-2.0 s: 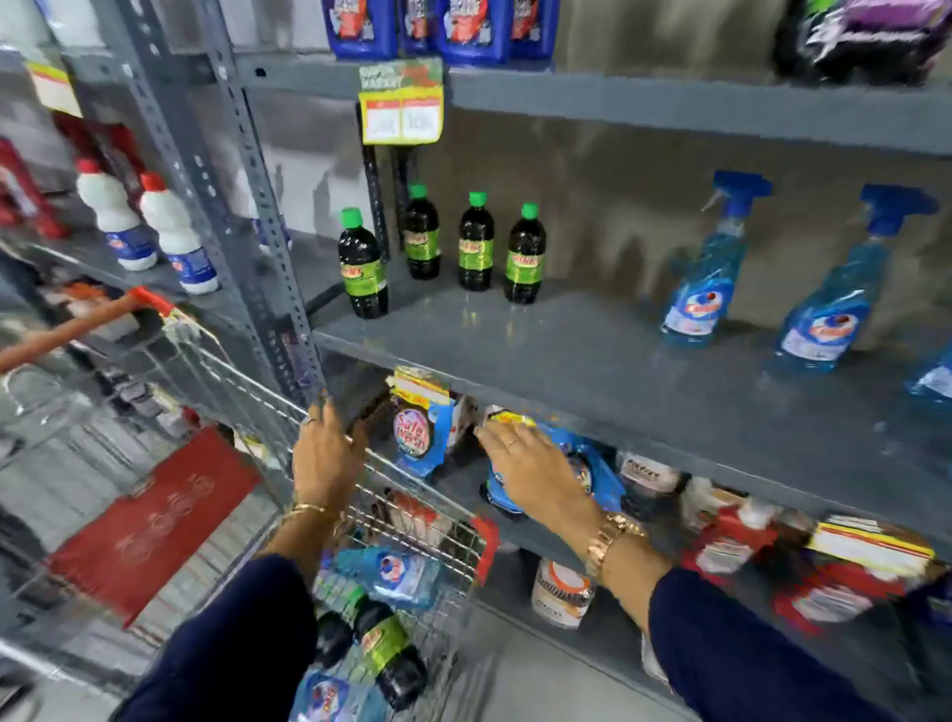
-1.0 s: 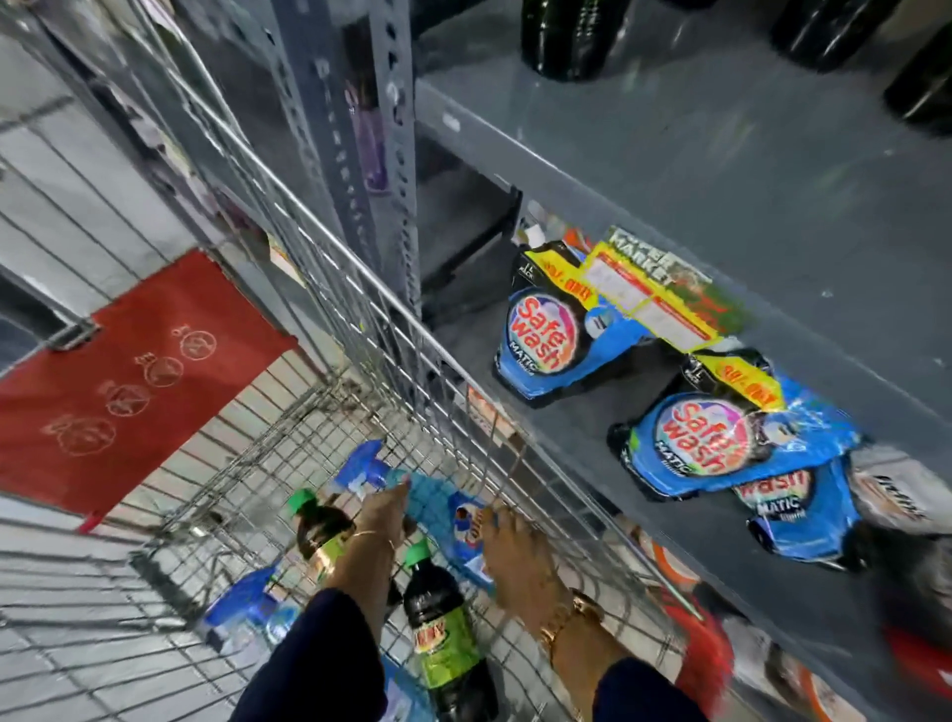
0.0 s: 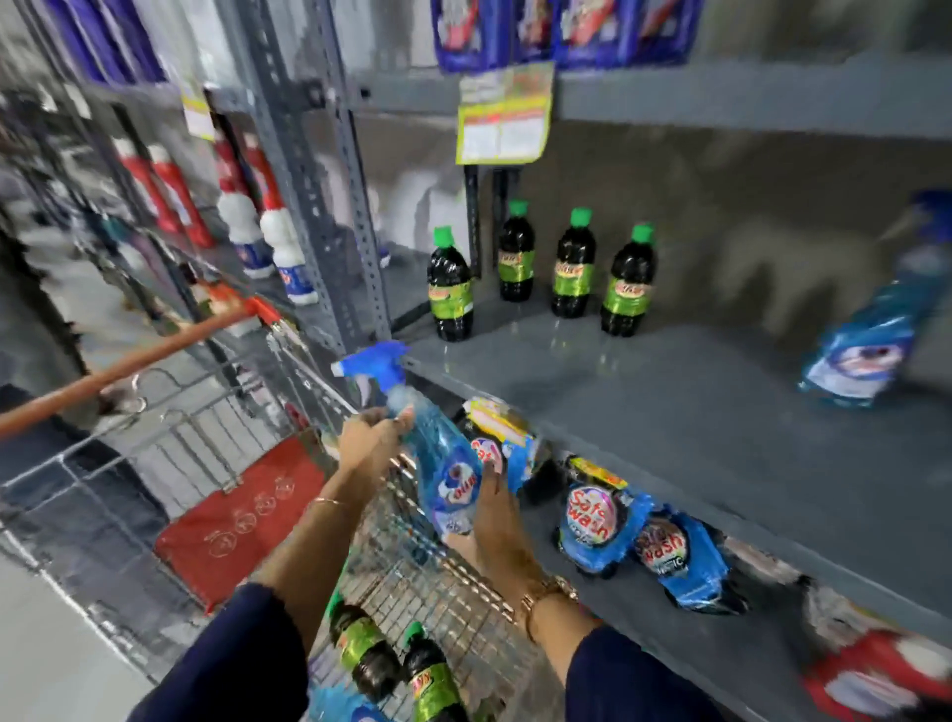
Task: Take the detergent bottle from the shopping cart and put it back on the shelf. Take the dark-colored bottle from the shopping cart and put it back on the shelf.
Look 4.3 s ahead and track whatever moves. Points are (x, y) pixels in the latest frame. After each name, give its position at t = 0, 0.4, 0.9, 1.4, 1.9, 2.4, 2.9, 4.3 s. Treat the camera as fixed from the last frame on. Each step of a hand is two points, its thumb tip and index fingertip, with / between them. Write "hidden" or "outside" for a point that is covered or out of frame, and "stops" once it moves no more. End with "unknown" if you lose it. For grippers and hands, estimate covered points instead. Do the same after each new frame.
blue Colin spray bottle: (436, 454) (706, 375) outside outside outside hidden hidden hidden
dark Sunny bottle with green cap: (431, 683) (431, 683) (431, 683) (431, 683) (431, 683) (431, 683) (431, 683) (400, 536)
left hand: (413, 413)/(403, 423) (682, 328)/(683, 324) outside outside (855, 380)/(825, 369) (420, 431)/(418, 444) (368, 586)/(367, 596) (402, 465)/(384, 476)
right hand: (448, 526)/(490, 458) (652, 458)/(733, 399) (903, 515)/outside outside (858, 503)/(859, 491) (478, 503)/(478, 494) (427, 652)/(430, 620) (404, 561)/(411, 538)

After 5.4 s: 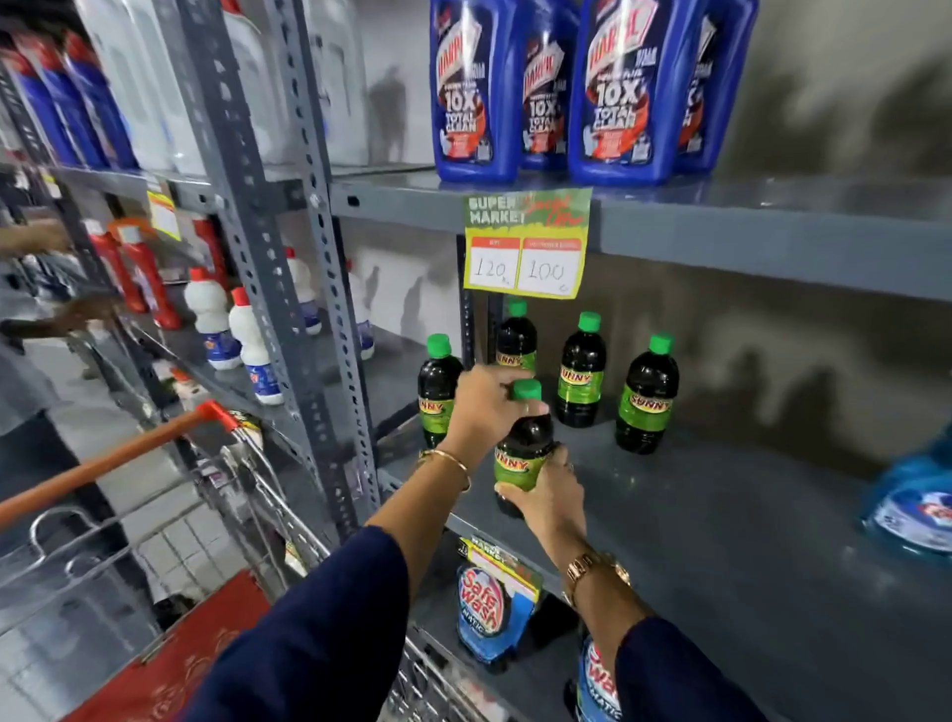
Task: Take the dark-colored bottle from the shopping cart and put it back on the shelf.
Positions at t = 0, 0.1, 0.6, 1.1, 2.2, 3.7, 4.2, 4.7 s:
dark Sunny bottle with green cap: (522, 453) (523, 443) (521, 432) stops
dark Sunny bottle with green cap: outside outside outside outside outside (578, 519) (631, 480) (634, 471)
left hand: (545, 408)/(526, 372) (547, 401)/(527, 367) (544, 398)/(526, 359) (362, 507)/(356, 513) outside (608, 517)/(551, 481) (661, 491)/(607, 447) (664, 480)/(615, 436)
right hand: (497, 485)/(542, 460) (497, 476)/(543, 451) (502, 484)/(552, 439) (407, 608)/(400, 605) outside (546, 593)/(590, 557) (595, 541)/(635, 509) (605, 540)/(646, 496)

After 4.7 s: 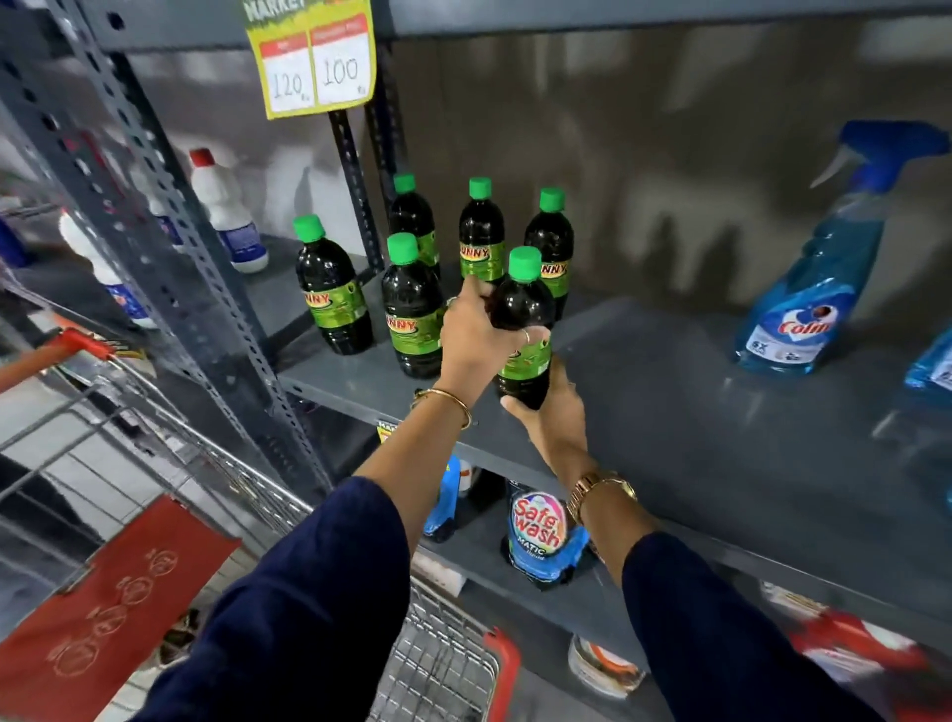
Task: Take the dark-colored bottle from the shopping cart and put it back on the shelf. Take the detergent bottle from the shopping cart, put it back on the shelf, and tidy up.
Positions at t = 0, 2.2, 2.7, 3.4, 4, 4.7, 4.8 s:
blue Colin spray bottle: hidden (284, 662) (384, 475) (807, 381) (826, 355) stops
left hand: (546, 332)/(499, 296) (241, 589)/(236, 619) (349, 362)/(292, 393) (917, 338)/(808, 294) (931, 302)/(840, 279) (868, 467)/(813, 421) (875, 496)/(823, 442)
right hand: (504, 402)/(542, 356) (330, 682)/(345, 647) (431, 523)/(440, 486) (778, 467)/(819, 445) (816, 440)/(844, 422) outside outside

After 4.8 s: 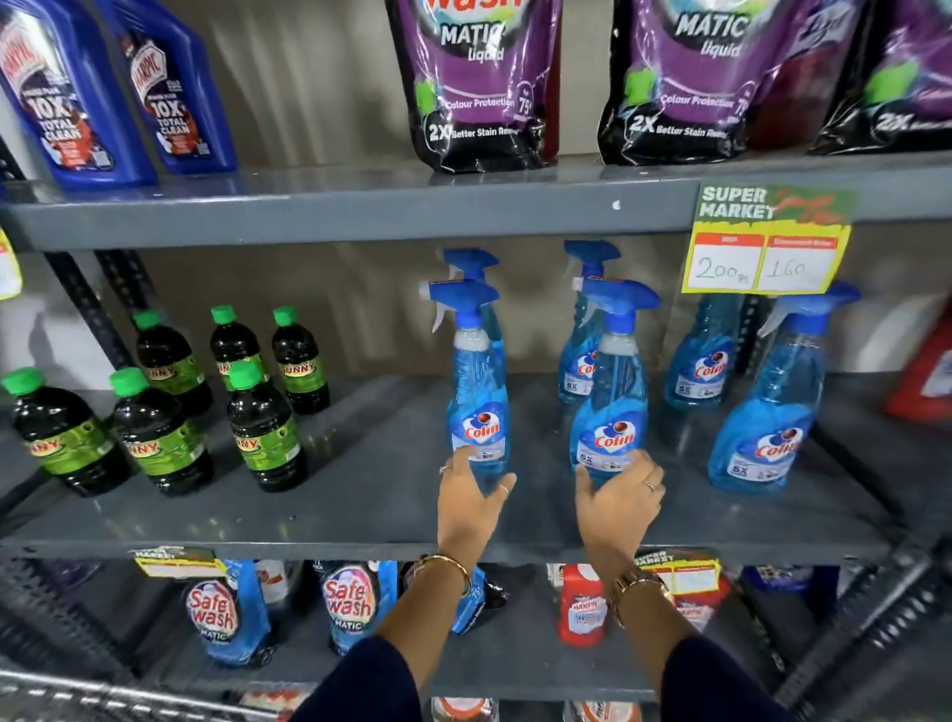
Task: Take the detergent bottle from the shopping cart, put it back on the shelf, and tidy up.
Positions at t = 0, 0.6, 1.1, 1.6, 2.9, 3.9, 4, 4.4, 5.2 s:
blue Colin spray bottle: (613, 399) (611, 394) (615, 401) (597, 430) (597, 430) (597, 430) (597, 430) hidden hidden
left hand: (511, 475)/(482, 450) (528, 513)/(496, 478) (530, 515)/(495, 479) (462, 522)/(420, 482) (413, 522)/(373, 478) (256, 543)/(207, 507) (245, 533)/(205, 503) (244, 543)/(210, 504) (177, 530)/(122, 515)
right hand: (579, 475)/(630, 463) (558, 449)/(645, 437) (565, 468)/(654, 443) (508, 465)/(537, 437) (442, 461)/(525, 432) (261, 489)/(294, 445) (254, 485)/(290, 447) (256, 480)/(287, 442) (215, 506)/(210, 482)

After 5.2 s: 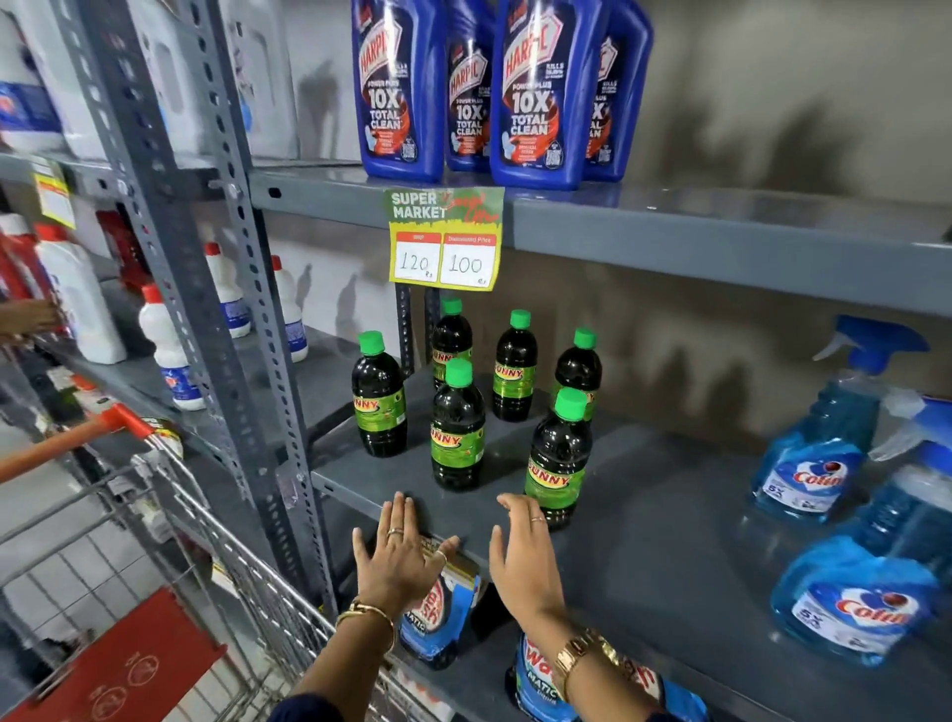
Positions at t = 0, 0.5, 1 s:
right hand: (497, 525)/(496, 497) (425, 471)/(477, 460) (429, 468)/(471, 452)

